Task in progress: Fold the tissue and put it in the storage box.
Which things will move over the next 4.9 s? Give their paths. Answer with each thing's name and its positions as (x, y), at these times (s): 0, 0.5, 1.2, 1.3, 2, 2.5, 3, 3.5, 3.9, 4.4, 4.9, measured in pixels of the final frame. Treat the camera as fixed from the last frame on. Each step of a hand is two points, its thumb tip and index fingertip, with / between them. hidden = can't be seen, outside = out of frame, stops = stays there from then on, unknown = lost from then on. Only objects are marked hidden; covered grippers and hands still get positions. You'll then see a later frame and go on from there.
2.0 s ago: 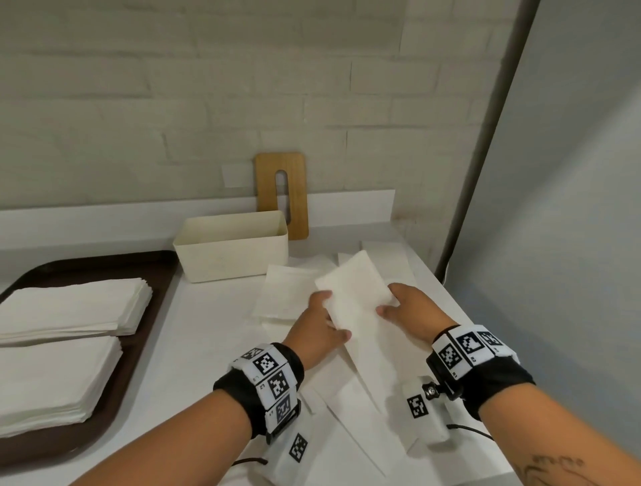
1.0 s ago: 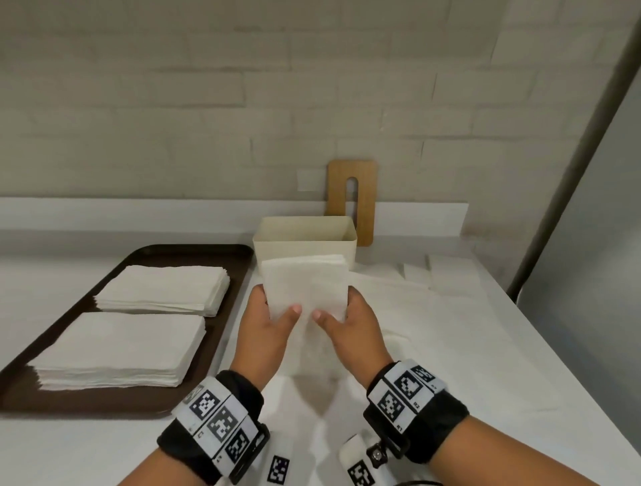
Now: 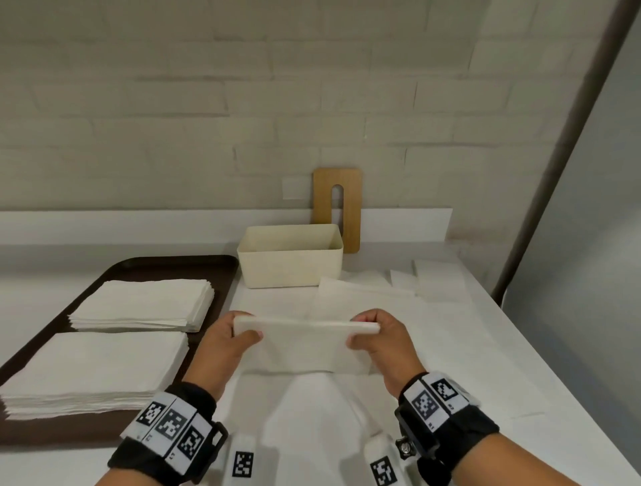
white paper tissue stack: (306, 344) (305, 345) (289, 314) (285, 303) (288, 308) (296, 314) (301, 346) (301, 345) (300, 344) (297, 250) (298, 237)
left hand: (261, 332)/(262, 321) (268, 352)/(256, 321) (274, 306)/(266, 272) (278, 294)/(272, 268) (285, 302)/(268, 276) (281, 346)/(275, 330) (261, 350)/(257, 329) (246, 349)/(254, 335) (252, 351)/(254, 334) (246, 247)/(235, 241) (263, 236)/(262, 230)
right hand: (348, 347)/(352, 325) (347, 353)/(353, 332) (302, 288)/(294, 287) (301, 277)/(292, 272) (294, 293)/(291, 276) (318, 284)/(323, 272) (349, 348)/(346, 331) (353, 341)/(351, 328) (349, 346)/(346, 335) (342, 247)/(356, 238) (334, 222)/(328, 224)

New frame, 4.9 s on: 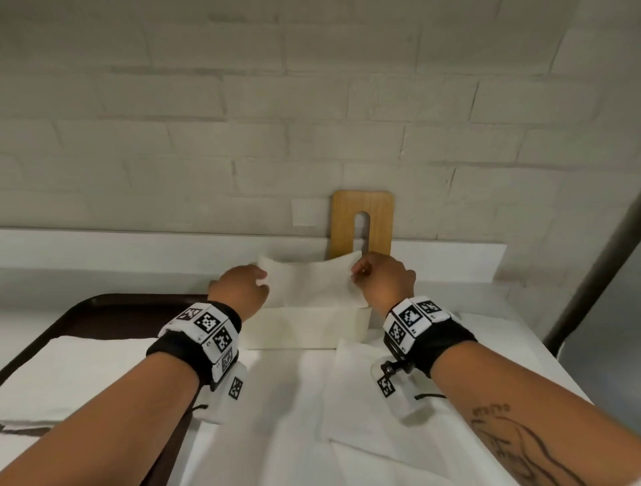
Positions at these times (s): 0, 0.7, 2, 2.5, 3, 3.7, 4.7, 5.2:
white paper tissue stack: (311, 285) (322, 300) hidden hidden hidden hidden hidden hidden
white paper tissue stack: hidden hidden (495, 463) (459, 428) (406, 415) (384, 384) (379, 417) (321, 396)
left hand: (265, 281)/(264, 270) (290, 286)/(284, 278) (388, 444)/(390, 397) (425, 360)/(417, 366) (357, 408)/(334, 395) (329, 358)/(326, 348) (362, 382)/(372, 362) (302, 386)/(306, 352)
right hand: (360, 268)/(352, 270) (358, 296)/(356, 294) (483, 424)/(474, 395) (433, 388)/(434, 340) (446, 409)/(447, 384) (403, 378)/(417, 400) (387, 388)/(397, 340) (354, 381)/(349, 353)

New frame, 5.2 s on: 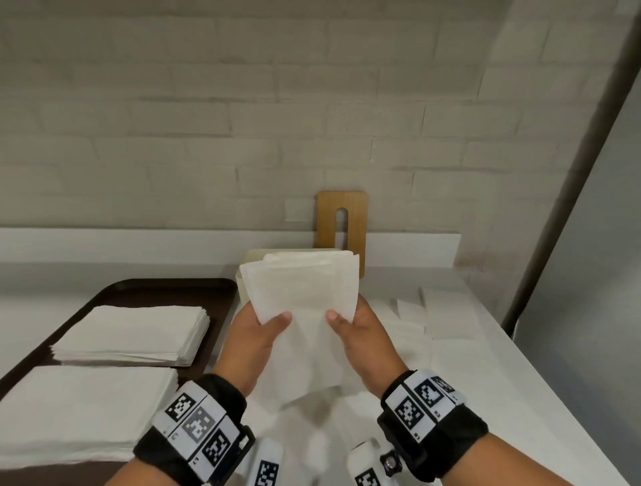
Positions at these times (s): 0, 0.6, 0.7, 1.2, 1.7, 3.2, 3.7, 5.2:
white paper tissue stack: (303, 319) (269, 311) (271, 321) (272, 326) (272, 324) (283, 336) (263, 304) (283, 356)
left hand: (291, 311)/(293, 291) (267, 327)/(265, 285) (266, 340)/(263, 295) (242, 299)/(246, 284) (273, 322)/(263, 296) (265, 329)/(259, 311) (242, 294)/(248, 270) (235, 371)/(238, 349)
right hand: (326, 309)/(323, 292) (268, 342)/(286, 300) (269, 351)/(290, 307) (268, 302)/(278, 282) (261, 334)/(275, 301) (292, 338)/(291, 326) (275, 298)/(267, 281) (326, 365)/(327, 346)

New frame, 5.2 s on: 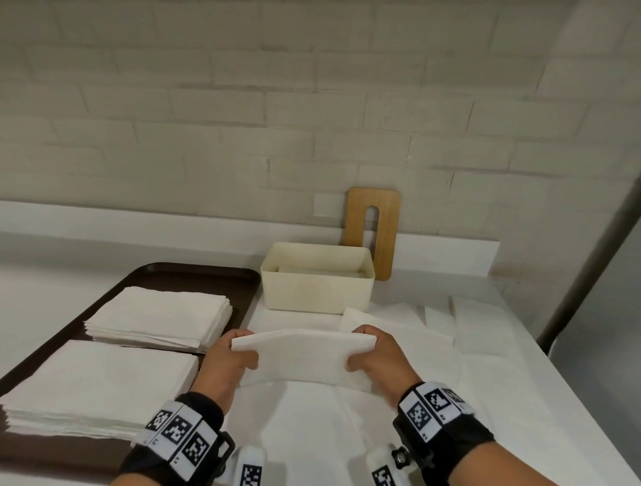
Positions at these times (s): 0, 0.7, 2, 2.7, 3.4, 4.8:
white paper tissue stack: (303, 356) (306, 357) (323, 239) (322, 262) (328, 271) hidden
white paper tissue stack: (406, 339) (406, 339) (406, 339) (406, 339) (406, 339) (378, 300)
left hand: (256, 366)/(260, 344) (259, 366)/(262, 343) (277, 230)/(277, 229) (280, 256)/(278, 261) (289, 245)/(296, 246) (365, 283)/(363, 283)
right hand: (348, 370)/(350, 350) (358, 370)/(353, 349) (369, 235)/(381, 229) (360, 259)/(359, 269) (385, 269)/(386, 268) (386, 278)/(379, 277)

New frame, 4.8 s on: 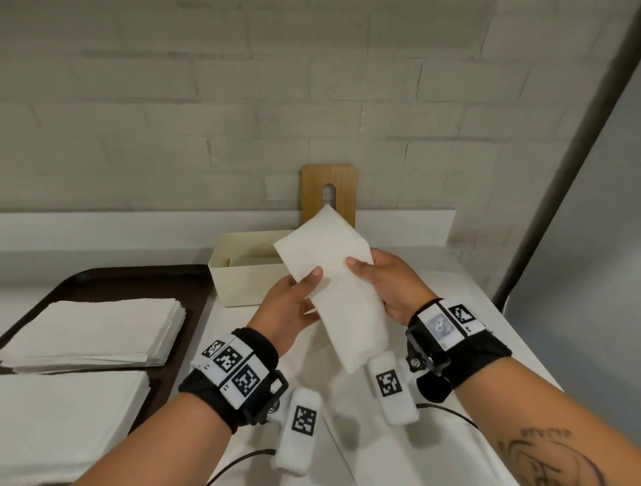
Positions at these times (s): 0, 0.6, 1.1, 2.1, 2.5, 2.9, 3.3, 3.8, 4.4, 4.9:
white paper tissue stack: (338, 286) (324, 368) (386, 351) (405, 418) (315, 348) (320, 359) (325, 342) (285, 312) (279, 326) (264, 314)
left hand: (324, 269)/(324, 268) (315, 304)/(325, 301) (355, 313)/(362, 295) (371, 365)/(371, 360) (258, 304)/(261, 291) (284, 320)/(277, 318) (283, 284)/(278, 292) (267, 281)/(253, 287) (267, 297)/(260, 275) (262, 328)/(234, 298)
right hand: (346, 260)/(339, 259) (334, 294)/(336, 293) (384, 295)/(373, 284) (387, 404)/(396, 346) (371, 376)/(376, 373) (344, 349)/(355, 314) (326, 337)/(338, 303) (354, 358)/(368, 297) (294, 323)/(300, 295) (265, 339)/(291, 294)

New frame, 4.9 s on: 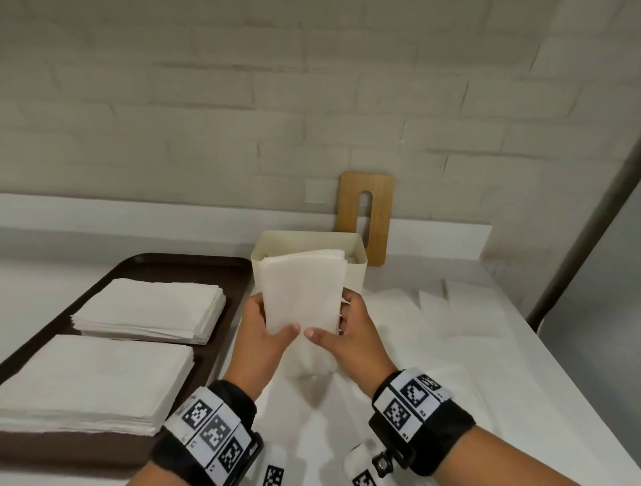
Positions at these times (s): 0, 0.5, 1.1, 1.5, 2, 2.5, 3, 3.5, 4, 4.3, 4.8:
white paper tissue stack: (303, 306) (329, 305) (340, 338) (328, 333) (310, 279) (303, 294) (316, 292) (323, 332) (323, 334) (326, 248) (316, 248)
left hand: (300, 319)/(277, 288) (300, 350)/(296, 333) (290, 344)/(299, 324) (293, 331)/(302, 317) (301, 281)/(294, 256) (297, 300)/(293, 268) (282, 335)/(277, 321) (277, 339)/(282, 320) (278, 337)/(278, 324) (275, 245)/(259, 224) (273, 237)/(280, 237)
right hand: (303, 328)/(328, 289) (343, 286)/(349, 268) (385, 347)/(385, 329) (362, 341)/(362, 277) (320, 266)/(318, 244) (295, 305)/(306, 273) (345, 279)/(356, 262) (371, 338)/(370, 317) (366, 337)/(368, 326) (371, 245)/(384, 235) (356, 242)/(349, 240)

